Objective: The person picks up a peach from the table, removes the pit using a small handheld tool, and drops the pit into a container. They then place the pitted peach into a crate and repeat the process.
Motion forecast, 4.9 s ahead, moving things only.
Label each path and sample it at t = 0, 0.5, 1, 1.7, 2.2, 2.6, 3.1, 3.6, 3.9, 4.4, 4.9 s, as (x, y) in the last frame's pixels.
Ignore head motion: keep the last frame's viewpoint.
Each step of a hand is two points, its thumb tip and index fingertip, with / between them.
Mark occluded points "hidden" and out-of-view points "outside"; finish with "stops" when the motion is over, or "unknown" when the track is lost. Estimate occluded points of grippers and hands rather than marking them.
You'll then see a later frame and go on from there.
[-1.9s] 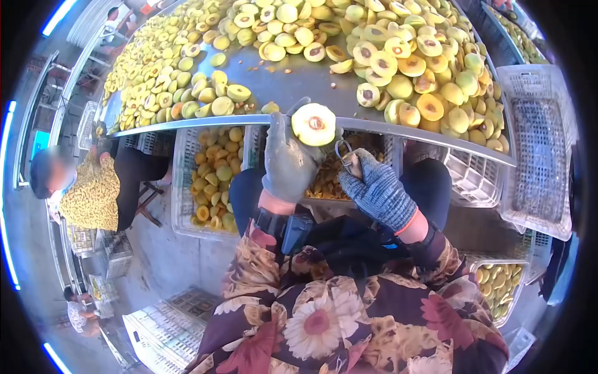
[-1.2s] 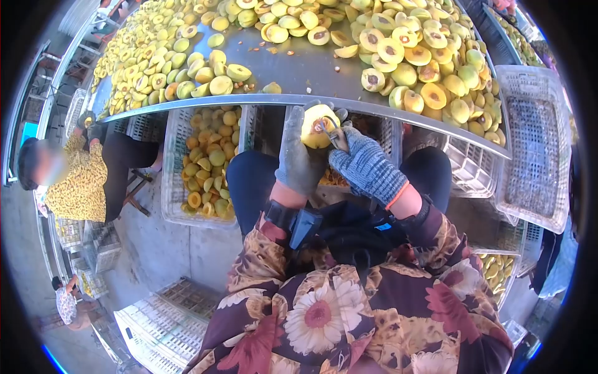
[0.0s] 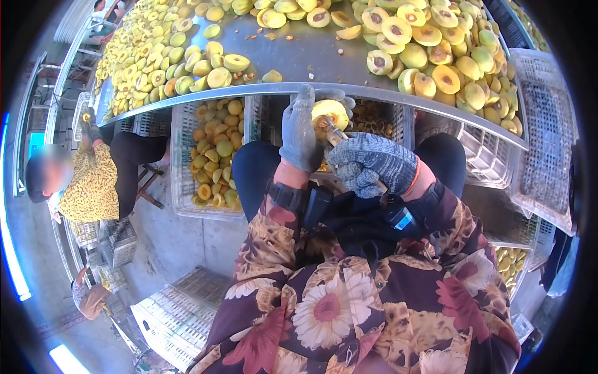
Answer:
metal pitting tool: (334, 135) (340, 131) (370, 139) (400, 159) (390, 155) (367, 119) (374, 137) (340, 127) (336, 131) (336, 143) (334, 142)
yellow peach half: (329, 117) (337, 101) hidden hidden hidden hidden hidden hidden hidden hidden hidden
yellow peach half: (379, 62) (379, 62) (379, 62) (380, 71) (337, 73) (334, 107) (321, 120) (321, 120) (320, 124) (325, 125) (332, 124)
left hand: (304, 86)/(340, 97) (307, 75)/(339, 80) (197, 136)/(186, 128) (381, 78)/(366, 67) (338, 69)/(345, 69) (330, 104)/(334, 96) (311, 111)/(328, 102) (339, 120)/(327, 101) (328, 113)/(326, 102) (298, 93)/(337, 108) (317, 89)/(348, 113)
right hand: (348, 160)/(333, 162) (355, 150)/(342, 153) (373, 155)/(381, 140) (396, 166)/(401, 158) (385, 165)/(389, 152) (369, 134)/(375, 114) (375, 154)/(380, 139) (336, 142)/(343, 126) (334, 147)/(341, 132) (331, 157)/(335, 154) (349, 177)/(336, 168)

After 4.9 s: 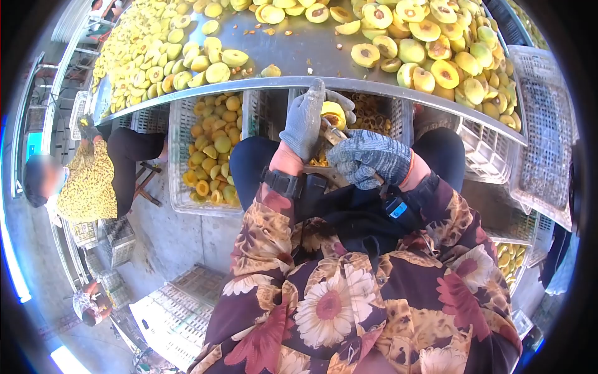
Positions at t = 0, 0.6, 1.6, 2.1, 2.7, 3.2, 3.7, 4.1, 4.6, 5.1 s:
metal pitting tool: (334, 135) (358, 141) (380, 159) (407, 82) (368, 110) (354, 115) (352, 127) (348, 131) (349, 126) (371, 147)
yellow peach half: (332, 116) (239, 123) hidden hidden hidden hidden hidden hidden hidden hidden
yellow peach half: (348, 28) (348, 28) (348, 28) (371, 48) (339, 104) (340, 107) (342, 108) (341, 109) (348, 102) hidden
left hand: (317, 81)/(347, 105) (228, 111)/(233, 104) (336, 16)/(328, 35) (377, 41)/(369, 40) (337, 108)/(330, 82) (340, 103)/(334, 90) (323, 73)/(352, 89) (326, 71)/(352, 91) (333, 63)/(363, 82) (223, 96)/(212, 88)
right hand: (349, 169)/(336, 161) (362, 157)/(362, 146) (381, 167)/(387, 159) (397, 95)/(406, 84) (364, 125)/(374, 104) (353, 133)/(360, 114) (352, 151)/(350, 153) (342, 154)/(345, 157) (363, 149)/(346, 148) (371, 161)/(373, 151)

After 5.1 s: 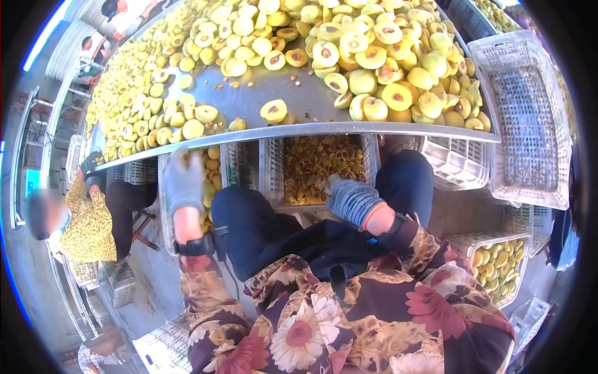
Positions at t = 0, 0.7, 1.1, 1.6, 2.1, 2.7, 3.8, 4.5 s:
metal pitting tool: (330, 184) (360, 122) (306, 158) (300, 163) (292, 168) (286, 177) (302, 175) (301, 167)
yellow peach half: (336, 83) (335, 109) (296, 143) (283, 155) (280, 155) (284, 154) (291, 154) (295, 150)
left hand: (194, 155)/(186, 148) (340, 106)/(333, 97) (262, 133)/(297, 125) (290, 160)/(278, 140) (253, 142)/(282, 138) (254, 130)/(297, 143) (255, 131)/(300, 138) (262, 125)/(302, 134)
right hand: (331, 197)/(333, 187) (356, 137)/(364, 119) (301, 176)/(304, 163) (296, 179)/(302, 163) (290, 189)/(295, 180) (294, 196)/(289, 201) (302, 190)/(305, 169) (318, 198)/(303, 195)

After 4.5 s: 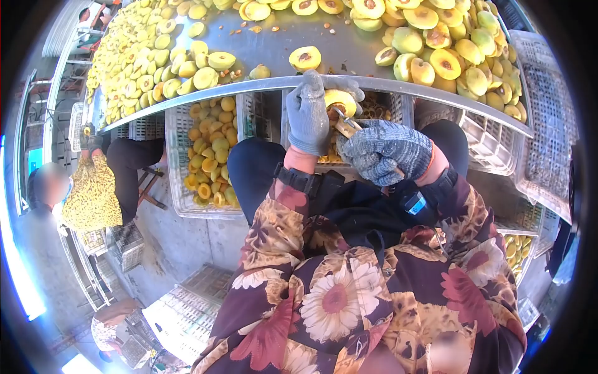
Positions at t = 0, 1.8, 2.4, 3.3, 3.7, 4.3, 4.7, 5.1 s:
metal pitting tool: (347, 126) (401, 93) (341, 117) (326, 125) (323, 137) (327, 139) (361, 148) (398, 153)
yellow peach half: (368, 7) (372, 73) (307, 116) (308, 108) (311, 113) (268, 110) hidden hidden
yellow peach half: hidden hidden (406, 40) (406, 40) (406, 40) (406, 40) (406, 40) (385, 51)
left hand: (303, 70)/(348, 87) (374, 77)/(382, 69) (300, 107)/(323, 92) (272, 84)/(313, 85) (298, 79)/(323, 99) (252, 93)/(262, 86) (344, 56)/(320, 35) (421, 53)/(391, 26)
right hand: (365, 165)/(348, 160) (398, 110)/(403, 95) (340, 139)/(349, 110) (322, 146)/(325, 124) (323, 158)/(323, 160) (327, 158)/(325, 146) (366, 161)/(369, 152) (396, 167)/(400, 157)

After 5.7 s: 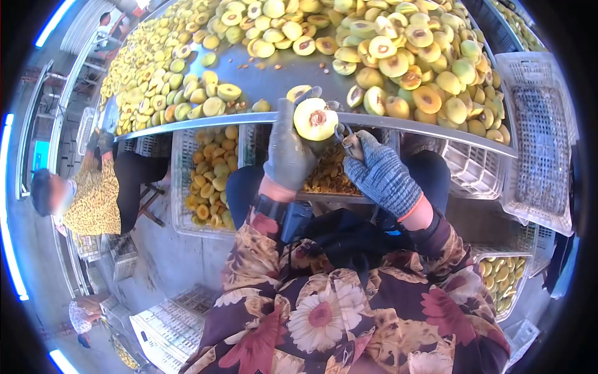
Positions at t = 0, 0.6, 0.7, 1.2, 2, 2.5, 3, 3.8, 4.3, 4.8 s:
metal pitting tool: (349, 143) (307, 125) (307, 127) (304, 137) (301, 150) (299, 152) (306, 163) (303, 157) (342, 174) (379, 171)
yellow peach half: (315, 120) (286, 132) (282, 133) (264, 139) (285, 144) (284, 146) (294, 147) (304, 132) hidden hidden
left hand: (286, 102)/(314, 93) (286, 139)/(299, 126) (282, 142)/(295, 135) (258, 135)/(257, 124) (281, 136)/(282, 122) (261, 139)/(281, 127) (277, 121)/(302, 132) (278, 108)/(309, 116) (242, 120)/(230, 110) (387, 56)/(376, 35)
right hand: (348, 159)/(353, 144) (303, 140)/(309, 121) (308, 136)/(309, 118) (320, 168)/(315, 146) (300, 168)/(306, 150) (296, 172)/(302, 151) (306, 180)/(306, 163) (319, 195)/(305, 186) (345, 186)/(346, 179) (376, 182)/(379, 172)

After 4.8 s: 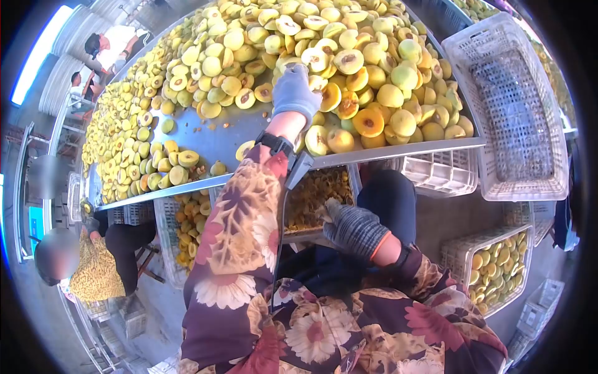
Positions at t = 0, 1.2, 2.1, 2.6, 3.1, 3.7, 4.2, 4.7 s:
metal pitting tool: (328, 211) (273, 206) (268, 222) (264, 229) (254, 231) (308, 209) (331, 211) (271, 200)
yellow peach half: (291, 65) (252, 204) (256, 211) (257, 212) (250, 204) hidden hidden hidden
yellow peach half: hidden hidden hidden hidden hidden hidden (286, 73) (241, 185)
left hand: (317, 91)/(302, 73) (255, 205)/(254, 190) (227, 191)/(265, 196) (228, 189)/(268, 199) (221, 185)/(255, 184) (183, 194)/(170, 188) (297, 94)/(296, 88) (226, 177)/(241, 162)
right hand: (327, 224)/(330, 212) (270, 222)/(279, 204) (282, 250)/(275, 244) (274, 250)/(270, 247) (262, 258)/(261, 252) (308, 221)/(311, 210) (327, 219)/(330, 210) (272, 216)/(277, 197)

